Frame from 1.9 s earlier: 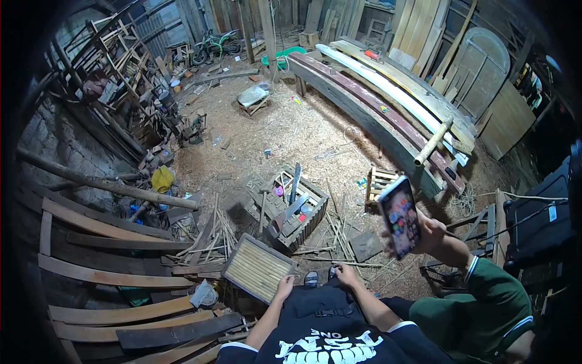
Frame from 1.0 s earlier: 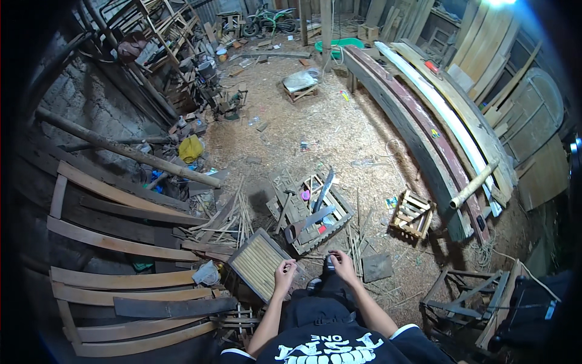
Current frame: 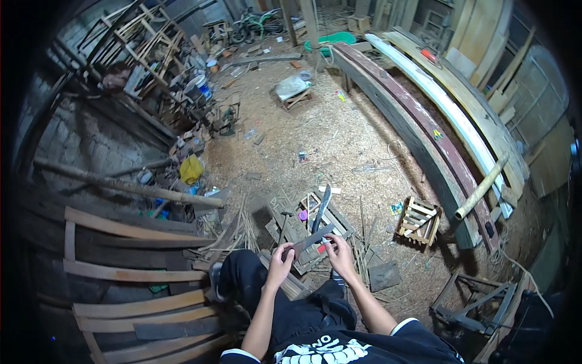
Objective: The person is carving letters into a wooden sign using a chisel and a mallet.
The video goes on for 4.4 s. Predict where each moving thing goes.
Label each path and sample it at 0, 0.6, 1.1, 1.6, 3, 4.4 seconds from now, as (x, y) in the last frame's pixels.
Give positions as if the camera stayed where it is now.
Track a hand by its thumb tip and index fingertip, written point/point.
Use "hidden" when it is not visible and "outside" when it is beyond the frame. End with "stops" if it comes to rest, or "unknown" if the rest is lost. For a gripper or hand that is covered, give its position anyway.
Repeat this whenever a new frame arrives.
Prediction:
long thin bamboo strip: hidden hidden (316, 216) (316, 216) (316, 216) (305, 224)
left hand: (293, 248)/(291, 242) (274, 204)/(277, 203) (279, 226)/(281, 222) (293, 234)/(300, 225) (293, 239)/(299, 228) (294, 221)/(299, 217)
right hand: (327, 241)/(326, 234) (306, 231)/(310, 227) (294, 236)/(297, 231) (304, 237)/(310, 231) (306, 240)/(312, 231) (299, 232)/(301, 226)

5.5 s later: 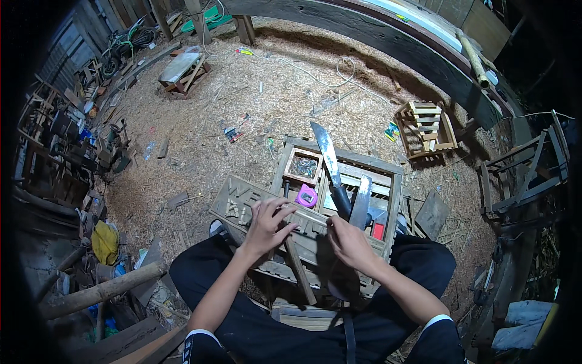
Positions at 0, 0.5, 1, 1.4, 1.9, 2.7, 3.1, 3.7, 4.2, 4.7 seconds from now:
claw hammer with wooden handle: (294, 258) (294, 258) (302, 254) (304, 254) (314, 243) (345, 184) (344, 185) (348, 185) (348, 185) (356, 176)
hand saw with brown handle: (358, 218) (358, 218) (352, 221) (354, 210) (356, 201) (356, 198) (356, 198) (356, 200) (362, 200) (369, 186)
long thin bamboo strip: (329, 224) (338, 236) (338, 239) (346, 232) (359, 224) (365, 213) (365, 213) (372, 212) (379, 208) (384, 192)
left hand: (292, 222)/(293, 208) (282, 241)/(290, 217) (288, 237)/(287, 219) (285, 234)/(288, 218) (289, 226)/(287, 209) (305, 247)/(303, 195) (300, 263)/(313, 212) (299, 262)/(313, 213) unknown
right hand: (331, 231)/(332, 223) (330, 250)/(337, 229) (336, 257)/(336, 233) (349, 239)/(339, 221) (351, 220)/(349, 208) (355, 203)/(361, 195) (346, 228)/(358, 188) (348, 232)/(368, 203) (361, 229)/(377, 202) (366, 213)/(379, 181)

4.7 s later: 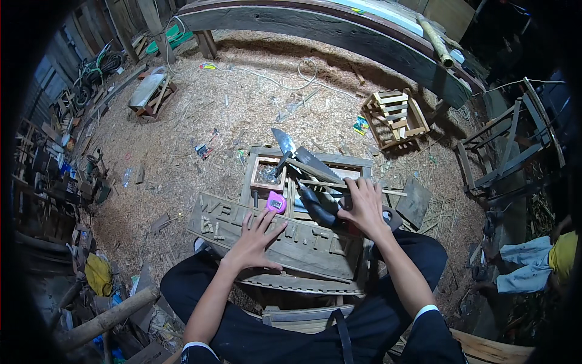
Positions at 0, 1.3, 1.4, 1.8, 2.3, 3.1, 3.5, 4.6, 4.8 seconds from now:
wooden sign board with raised letters: hidden (278, 240) (279, 241) (279, 241) (289, 252) stops
hand saw with brown handle: (338, 184) (342, 197) stops
long thin bamboo strip: (354, 187) (326, 239) (327, 240) (324, 242) (342, 247) (321, 235) (311, 219) (306, 230) (305, 226)
right hand: (340, 211)/(347, 178) (311, 270)/(311, 221) (311, 274)/(311, 222) (318, 276)/(307, 224) (331, 279)/(324, 233) (314, 237)/(315, 225) (311, 229)/(307, 212) (298, 238)/(299, 227) (299, 235)/(299, 224)

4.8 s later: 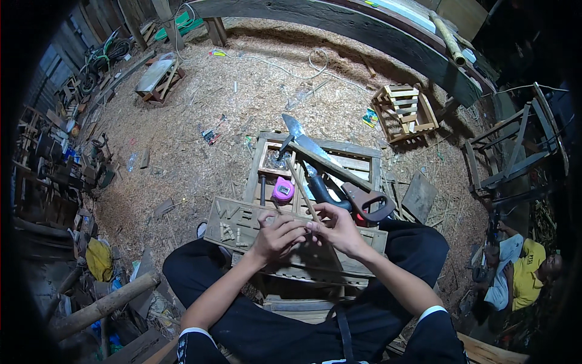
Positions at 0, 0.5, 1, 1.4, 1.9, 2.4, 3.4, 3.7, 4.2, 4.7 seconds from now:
wooden sign board with raised letters: (294, 237) (294, 237) (294, 237) (296, 236) (293, 236) (292, 241) (300, 246) (299, 249) (310, 248) (310, 248)
long thin bamboo strip: (313, 213) (327, 202) (309, 228) (283, 251) (296, 244) (309, 240) (321, 239) (323, 243) (330, 236) (309, 247)
left hand: (302, 237)/(304, 229) (294, 218)/(295, 212) (260, 221)/(262, 204) (241, 244)/(229, 216) (249, 252)/(222, 206) (261, 262)/(244, 216) (280, 270)/(286, 222) (285, 274)/(294, 229) (277, 257)/(270, 215) (256, 251)/(256, 236)
right hand: (306, 221)/(306, 211) (321, 202)/(317, 201) (306, 230)/(305, 222) (285, 256)/(279, 242) (296, 250)/(289, 237) (306, 246)/(305, 221) (323, 279)/(305, 231) (329, 280)/(310, 235) (324, 252)/(315, 227) (308, 255)/(294, 241)

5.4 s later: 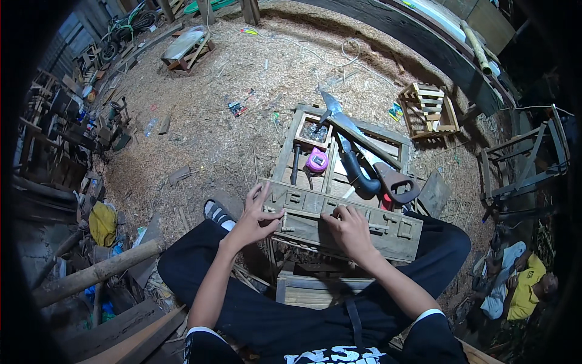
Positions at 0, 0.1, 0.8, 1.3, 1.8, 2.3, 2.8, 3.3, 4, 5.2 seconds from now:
left hand: (276, 221)/(284, 211) (275, 222)/(284, 212) (278, 223)/(287, 211) (279, 220)/(286, 210) (281, 222)/(284, 209) (286, 232)/(287, 211) (289, 230)/(287, 211) stops
right hand: (334, 223)/(324, 212) (332, 223)/(323, 212) (338, 225)/(326, 213) (334, 226)/(322, 212) (332, 224)/(318, 209) (326, 224)/(319, 210) (315, 223)/(307, 212) (305, 220)/(305, 212) (302, 217)/(304, 211) (301, 216)/(304, 212)

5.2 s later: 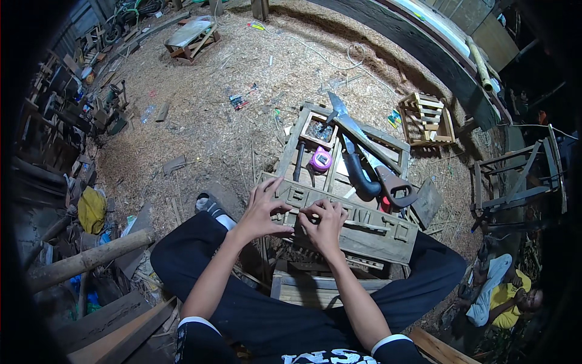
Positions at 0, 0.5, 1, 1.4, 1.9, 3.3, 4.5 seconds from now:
long thin bamboo strip: (342, 220) (341, 220) (342, 220) (344, 221) (342, 222) (293, 250) (318, 246)
left hand: (289, 229)/(289, 208) (289, 228)/(288, 208) (291, 217)/(286, 208) (291, 214)/(285, 208) (289, 214)/(285, 209) (303, 214)/(303, 205) (310, 246)/(329, 207)
right hand: (300, 214)/(303, 210) (300, 213)/(304, 211) (299, 213)/(304, 210) (300, 211)/(305, 209) (297, 210)/(304, 209) (308, 209)/(311, 203) (351, 209)/(359, 194)

